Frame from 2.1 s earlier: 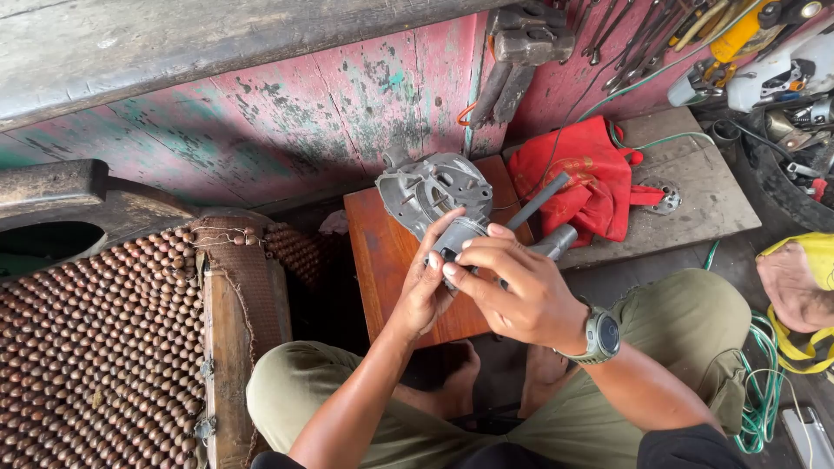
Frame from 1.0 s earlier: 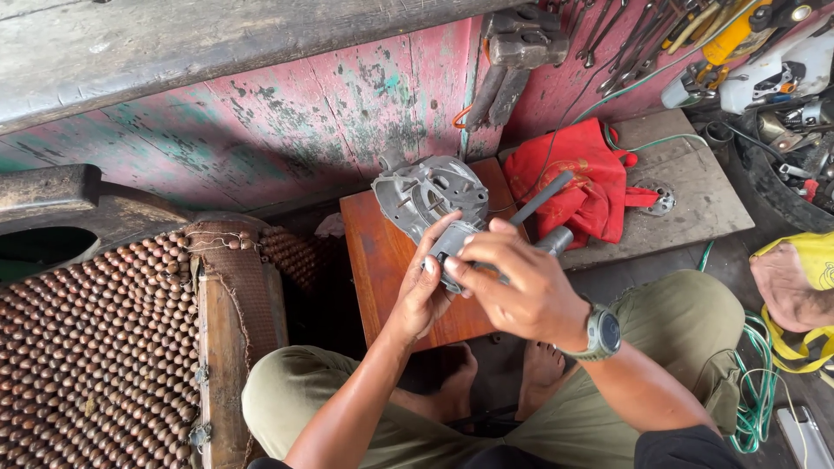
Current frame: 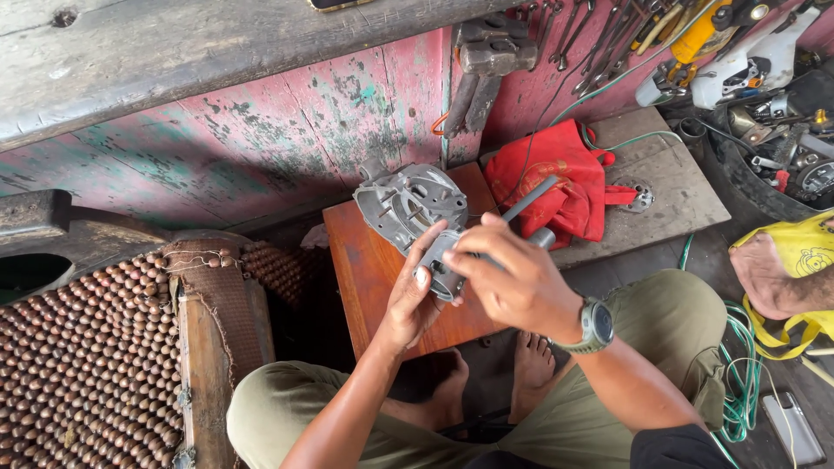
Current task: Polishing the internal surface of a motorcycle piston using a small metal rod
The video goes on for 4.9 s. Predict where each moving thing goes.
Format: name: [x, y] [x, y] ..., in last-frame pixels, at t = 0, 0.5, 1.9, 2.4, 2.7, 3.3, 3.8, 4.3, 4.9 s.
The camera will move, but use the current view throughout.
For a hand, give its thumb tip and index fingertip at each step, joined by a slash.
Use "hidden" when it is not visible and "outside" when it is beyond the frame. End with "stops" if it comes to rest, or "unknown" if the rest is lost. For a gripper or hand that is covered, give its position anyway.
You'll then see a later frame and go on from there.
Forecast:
thin gray rod: [515, 211] [511, 212] [518, 209] [524, 206] stops
left hand: [421, 270]/[442, 219] [431, 274]/[437, 219] [459, 291]/[443, 221] [460, 288]/[445, 219] [424, 267]/[444, 224] [420, 266]/[439, 222] [452, 288]/[438, 221] [459, 294]/[445, 223] [438, 282]/[437, 218]
right hand: [465, 261]/[449, 262] [463, 260]/[447, 261] [473, 252]/[455, 250] [480, 247]/[460, 242] [480, 246]/[463, 241] [479, 247]/[462, 242] [483, 240]/[465, 234] stops

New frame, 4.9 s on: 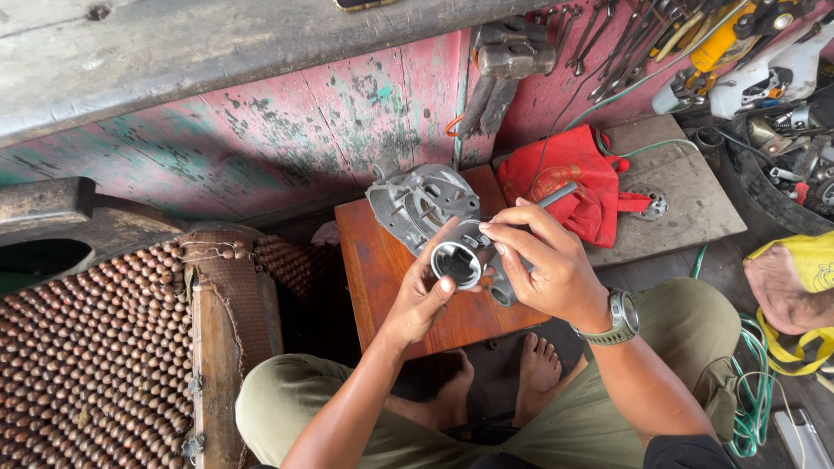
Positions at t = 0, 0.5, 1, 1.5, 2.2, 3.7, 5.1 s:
gray metal piston: [460, 257] [449, 248] [459, 258] [440, 247] [454, 261] [446, 268] [448, 264]
thin gray rod: [543, 203] [538, 208] [561, 185] [553, 195] [545, 205] [523, 214] [524, 212]
left hand: [452, 280]/[453, 217] [429, 265]/[450, 216] [433, 272]/[467, 231] [391, 241]/[458, 228] [415, 252]/[473, 242] [409, 263]/[440, 235] [414, 253]/[457, 230]
right hand: [501, 240]/[485, 233] [490, 245]/[479, 239] [571, 191]/[570, 174] [673, 175]/[650, 164] [484, 242]/[467, 233] [480, 257]/[469, 256] [484, 259]/[470, 255]

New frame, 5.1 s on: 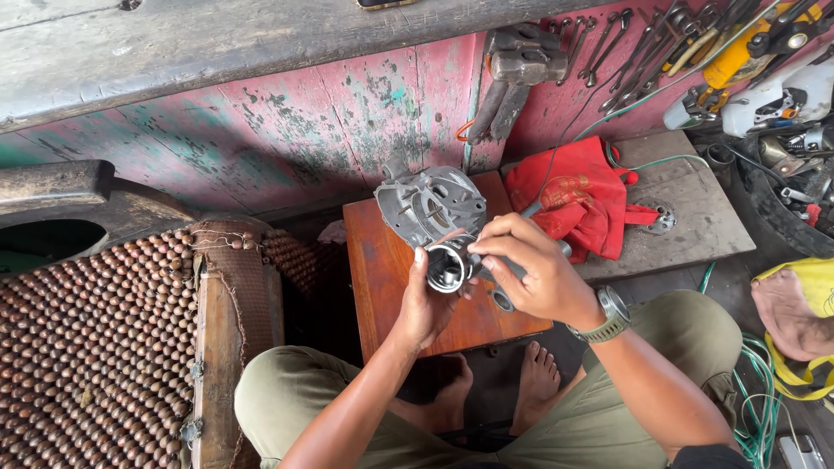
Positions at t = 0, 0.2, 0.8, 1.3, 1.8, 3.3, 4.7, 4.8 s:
right hand: [487, 257]/[473, 252] [485, 260]/[470, 255] [486, 257]/[472, 255] [482, 263]/[468, 262] [477, 274]/[465, 274] [473, 276]/[463, 278] [478, 273]/[464, 274] [489, 259]/[470, 259]

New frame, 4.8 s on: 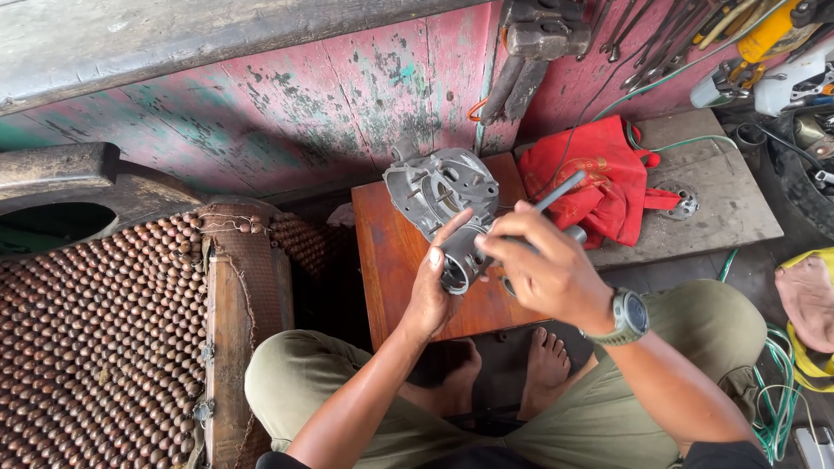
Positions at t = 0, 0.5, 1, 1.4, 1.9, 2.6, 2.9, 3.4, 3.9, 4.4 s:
thin gray rod: [543, 203] [546, 203] [553, 198] [536, 211] [557, 195] [541, 211] [540, 211] [561, 197] [538, 208] [546, 209]
left hand: [436, 249]/[467, 211] [448, 254]/[472, 211] [444, 254]/[469, 207] [437, 253]/[462, 217] [457, 266]/[478, 221] [446, 251]/[477, 215] [446, 253]/[475, 213] [447, 259]/[469, 209] [442, 254]/[468, 213] [451, 262]/[467, 214]
right hand: [500, 248]/[481, 249] [496, 254]/[477, 258] [499, 249]/[483, 255] [488, 268]/[471, 274] [503, 244]/[487, 248] [485, 266]/[473, 271] [484, 269]/[471, 272] [501, 242]/[489, 245] [484, 262]/[473, 267] [497, 255]/[480, 258]

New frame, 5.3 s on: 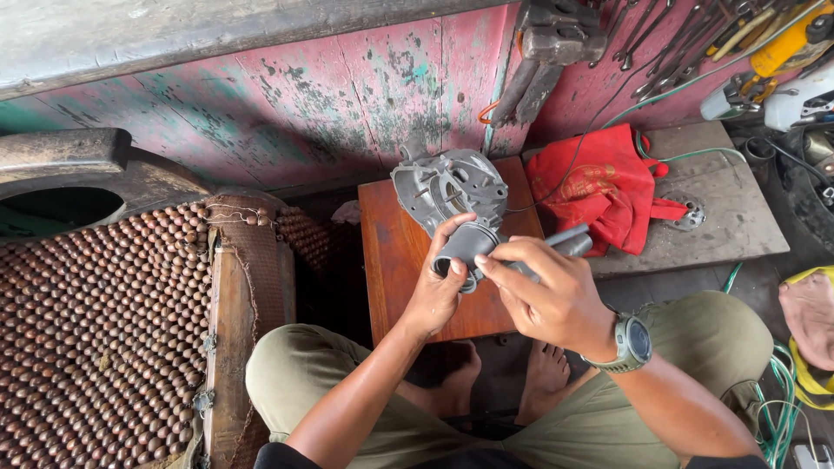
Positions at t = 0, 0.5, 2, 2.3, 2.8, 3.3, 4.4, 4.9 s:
thin gray rod: [554, 240] [597, 255] [603, 256] [603, 259] [599, 255] [593, 249] [590, 246] [595, 207]
left hand: [448, 259]/[465, 213] [454, 269]/[476, 218] [463, 271]/[486, 217] [466, 273]/[486, 215] [466, 271]/[482, 218] [488, 284]/[473, 222] [476, 277]/[465, 207] [479, 283]/[471, 218]
right hand: [498, 270]/[486, 272] [505, 256]/[489, 248] [517, 249]/[493, 236] [517, 248]/[492, 234] [511, 259]/[489, 253] [508, 261]/[491, 254] [514, 259]/[494, 256] [517, 245]/[503, 240]

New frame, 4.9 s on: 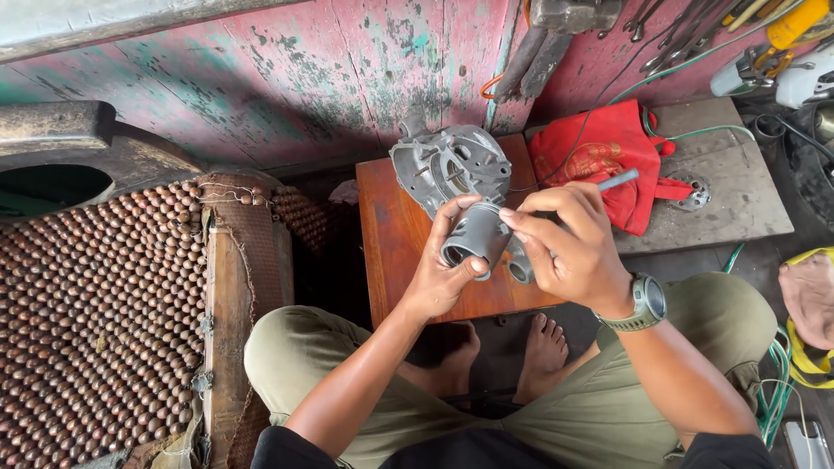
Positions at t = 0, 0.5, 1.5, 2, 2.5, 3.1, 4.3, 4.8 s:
thin gray rod: [606, 185] [571, 205] [571, 186] [559, 196] [569, 185] [558, 192] [564, 197] [572, 187]
left hand: [483, 264]/[474, 198] [478, 255]/[467, 198] [478, 261]/[481, 200] [481, 257]/[483, 200] [467, 256]/[481, 202] [430, 214]/[481, 198] [449, 239]/[486, 193] [489, 271]/[490, 195]
right hand: [523, 226]/[508, 220] [504, 245]/[488, 244] [513, 230]/[498, 234] [507, 247]/[491, 249] [511, 227]/[503, 225] [506, 230]/[494, 229] [505, 241]/[484, 237] [520, 220]/[497, 212]

